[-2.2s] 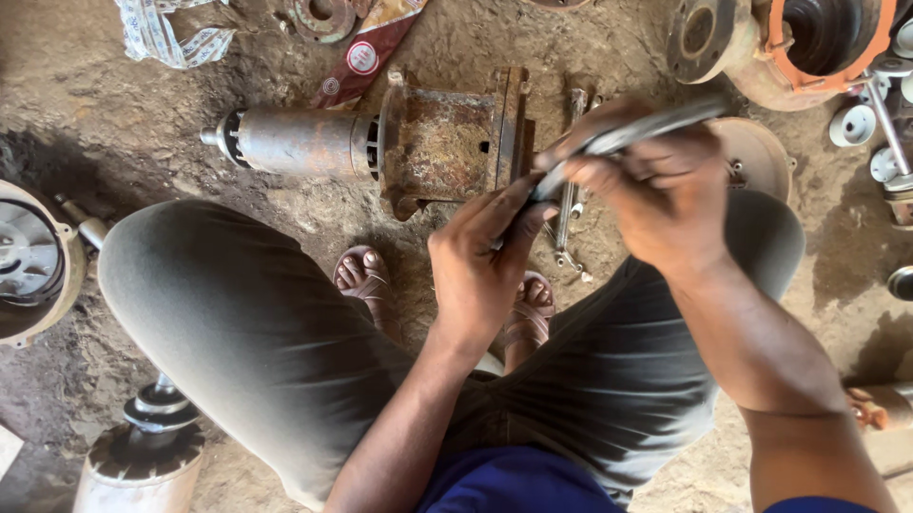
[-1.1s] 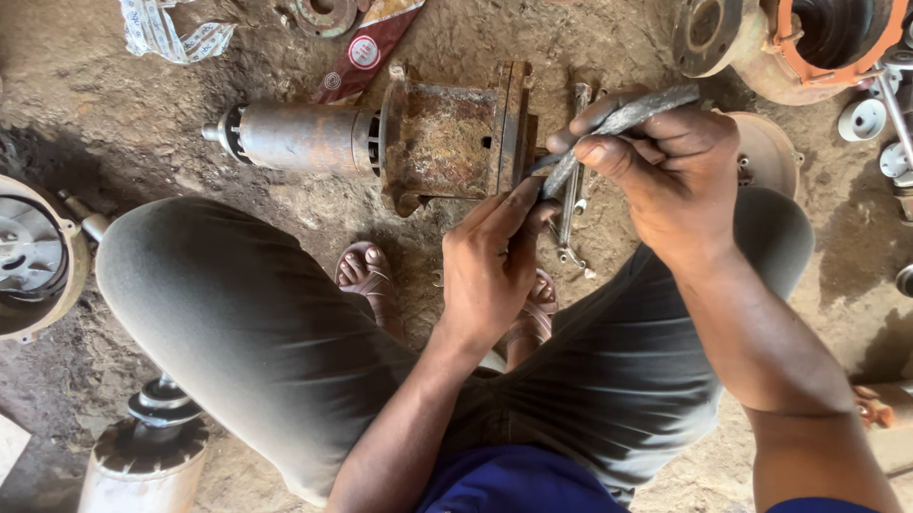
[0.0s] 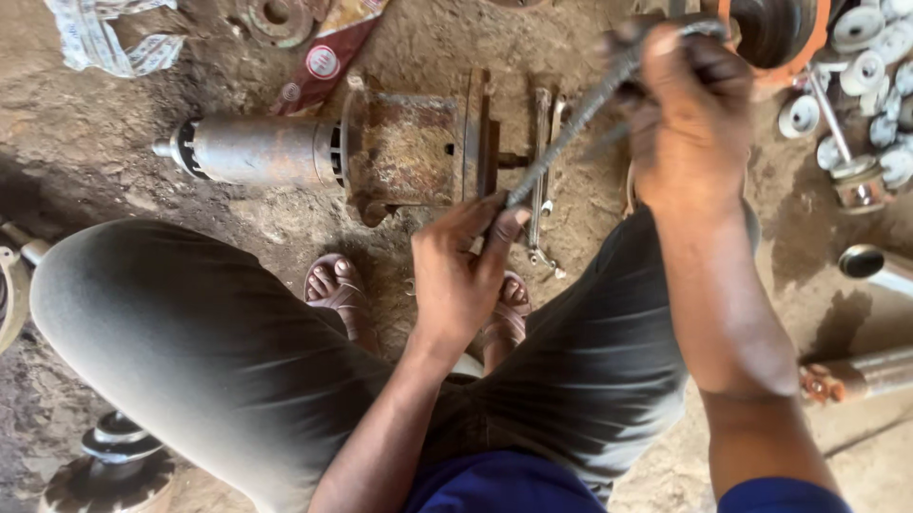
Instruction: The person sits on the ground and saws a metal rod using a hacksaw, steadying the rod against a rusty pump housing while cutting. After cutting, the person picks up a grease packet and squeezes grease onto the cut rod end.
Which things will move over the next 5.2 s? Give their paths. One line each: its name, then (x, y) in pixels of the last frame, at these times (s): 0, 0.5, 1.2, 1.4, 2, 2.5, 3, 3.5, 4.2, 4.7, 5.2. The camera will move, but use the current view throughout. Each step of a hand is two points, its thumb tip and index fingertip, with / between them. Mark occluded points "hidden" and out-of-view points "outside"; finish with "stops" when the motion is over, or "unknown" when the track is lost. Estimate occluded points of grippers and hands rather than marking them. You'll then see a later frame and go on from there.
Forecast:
grey braided packing rope: (542, 165) (602, 162) (545, 140) (522, 148) (514, 168) (514, 174) (508, 184) (506, 195) (513, 172) (527, 161) (543, 172)
left hand: (515, 216)/(515, 201) (511, 245)/(504, 250) (523, 217)/(498, 171) (519, 215)/(498, 175) (514, 210)/(506, 192) (509, 210)/(501, 183) (511, 215)/(499, 181) (510, 218)/(500, 195) (511, 212)/(504, 184) (522, 215)/(512, 186) (526, 216)/(516, 184)
right hand: (670, 42)/(657, 46) outside/(797, 17) (556, 125)/(538, 118) (502, 179)/(491, 165) (502, 198)/(501, 192) (511, 186)/(504, 172) (514, 189)/(505, 165) (511, 199)/(497, 178) (512, 188)/(508, 186) (523, 181)/(510, 172) (566, 155)/(552, 150)

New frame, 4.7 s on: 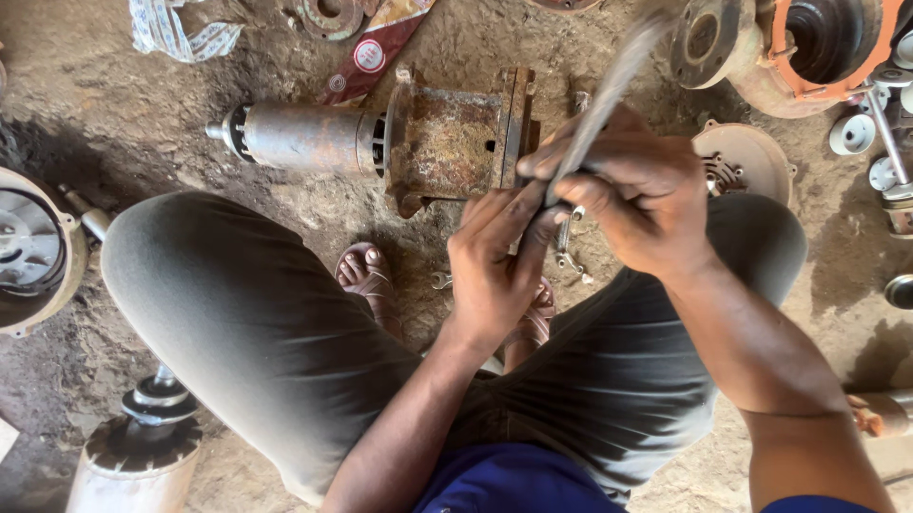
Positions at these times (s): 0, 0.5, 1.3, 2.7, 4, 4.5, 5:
grey braided packing rope: (571, 160) (586, 172) (559, 170) (600, 171) (605, 169) (619, 170) (636, 170)
left hand: (559, 214)/(551, 185) (563, 216)/(555, 184) (552, 216)/(544, 185) (571, 233)/(562, 210) (571, 234)/(564, 219) (574, 240)/(568, 224) (576, 246)/(572, 231)
right hand: (567, 178)/(554, 170) (613, 154)/(598, 149) (585, 156)/(574, 131) (694, 92)/(698, 80) (671, 115)/(680, 92) (727, 85)/(730, 70) (779, 45)/(766, 64)

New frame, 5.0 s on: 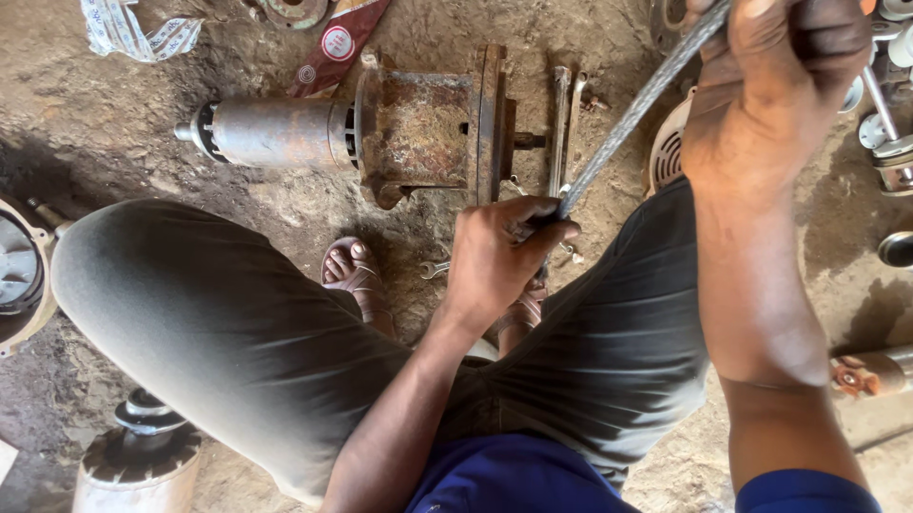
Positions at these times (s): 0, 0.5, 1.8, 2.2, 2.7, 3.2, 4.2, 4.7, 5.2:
grey braided packing rope: (613, 143) (627, 150) (596, 143) (536, 138) (577, 124) (555, 144) (554, 153) (512, 144) (538, 147)
left hand: (560, 225)/(556, 210) (567, 240)/(567, 225) (553, 219)/(546, 193) (517, 193)/(504, 165) (530, 190)/(529, 168) (539, 196)/(534, 170) (546, 200)/(540, 172) (515, 192)/(517, 172) (529, 188)/(529, 161)
right hand: outside/(738, 20) outside/(813, 16) (726, 14)/(721, 30) (528, 156)/(525, 137) outside/(734, 1) (579, 115)/(578, 92) (591, 110)/(586, 97) (518, 159)/(507, 140) (559, 114)/(550, 95)

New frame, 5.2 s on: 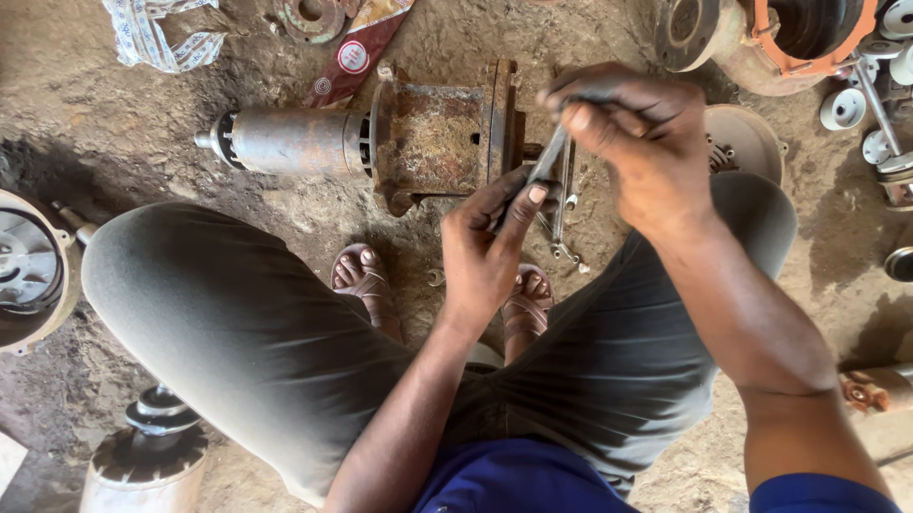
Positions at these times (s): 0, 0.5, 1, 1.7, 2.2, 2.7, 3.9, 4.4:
grey braided packing rope: (548, 157) (539, 164) (551, 169) (538, 161) (527, 167) (521, 163) (532, 178) (537, 160)
right hand: (568, 125)/(560, 106) (545, 149)/(540, 141) (561, 130)/(558, 125) (562, 130)/(553, 103) (539, 142)/(533, 121) (524, 149)/(532, 135) (528, 148)/(545, 147) (553, 128)/(557, 111)

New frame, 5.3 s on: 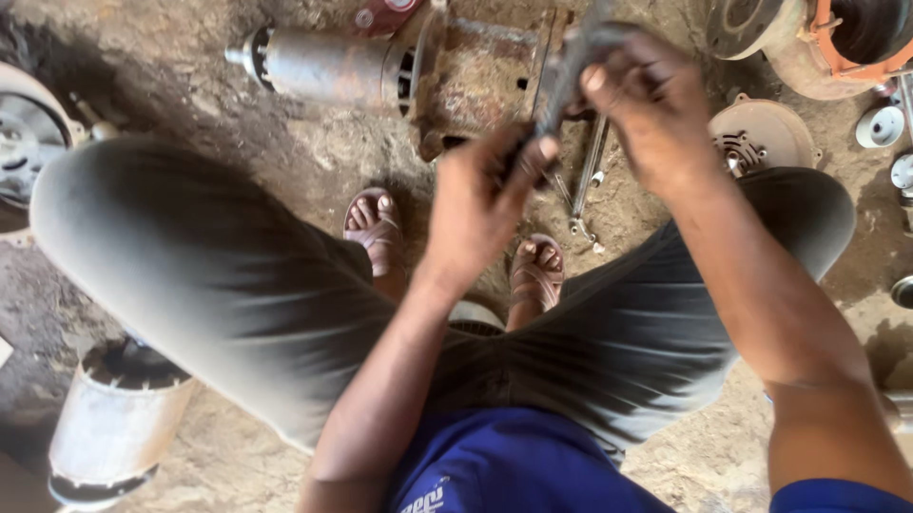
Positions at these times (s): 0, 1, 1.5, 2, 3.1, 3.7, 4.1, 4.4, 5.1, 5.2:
grey braided packing rope: (553, 108) (480, 59) (536, 69) (543, 35) (363, 22) (351, 28) (403, 42) (398, 79) (358, 84) (395, 117)
rusty pump housing with rotor: (454, 80) (466, 74) (502, 71) (507, 61) outside (467, 80) (486, 69) (456, 91) (471, 67) (471, 67)
left hand: (548, 150)/(547, 147) (499, 103)/(481, 57) (548, 118)/(529, 90) (556, 96)/(540, 65) (393, 62)/(386, 25) (368, 56)/(367, 16) (410, 72)/(410, 49) (421, 112)/(412, 88) (384, 110)/(392, 92) (392, 93)/(408, 94)
right hand: (598, 74)/(586, 55) (468, 206)/(465, 193) (533, 226)/(532, 215) (514, 182)/(515, 171) (525, 33)/(522, 19) (497, 158)/(499, 145) (508, 139)/(509, 121) (487, 197)/(484, 149) (789, 153)/(830, 122) (848, 216)/(889, 210)

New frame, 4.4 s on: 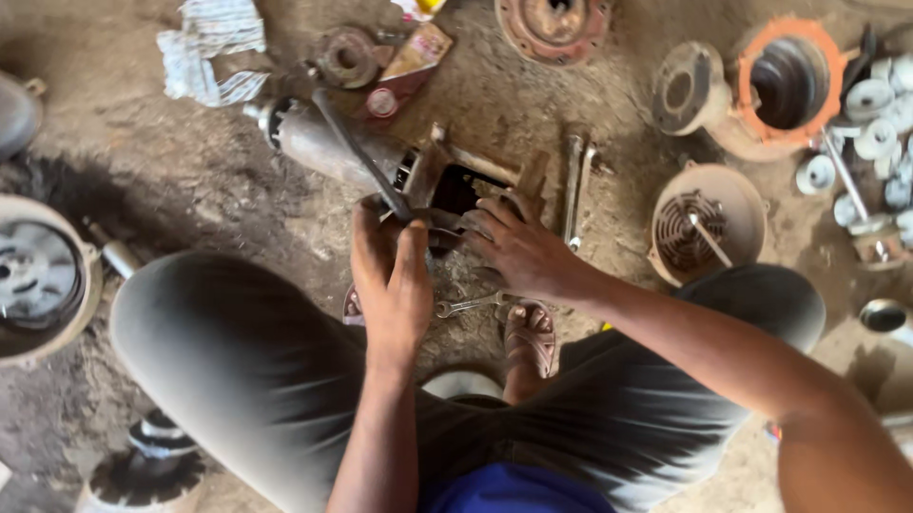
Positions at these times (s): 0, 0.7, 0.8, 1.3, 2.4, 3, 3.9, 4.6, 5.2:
grey braided packing rope: (391, 197) (359, 212) (392, 233) (337, 55) outside (481, 123) (490, 147) (494, 171) (470, 149)
yellow and blue grease pouch: (424, 6) (424, 6) (424, 6) (424, 6) (484, 2) (543, 179) (519, 185) (568, 143) (531, 174)
left hand: (413, 222)/(403, 201) (382, 228)/(387, 211) (388, 215)/(401, 211) (326, 59)/(309, 88) outside/(338, 24) (518, 132)/(495, 134) (515, 156)/(497, 165) (542, 200)/(520, 179) (525, 184)/(511, 148)
right hand: (476, 275)/(469, 231) (732, 237)/(759, 214) (794, 282)/(826, 276) (705, 172)/(693, 147) (475, 24)/outside (542, 188)/(539, 168) (554, 173)/(557, 156) (608, 124)/(606, 107) (529, 198)/(522, 184)

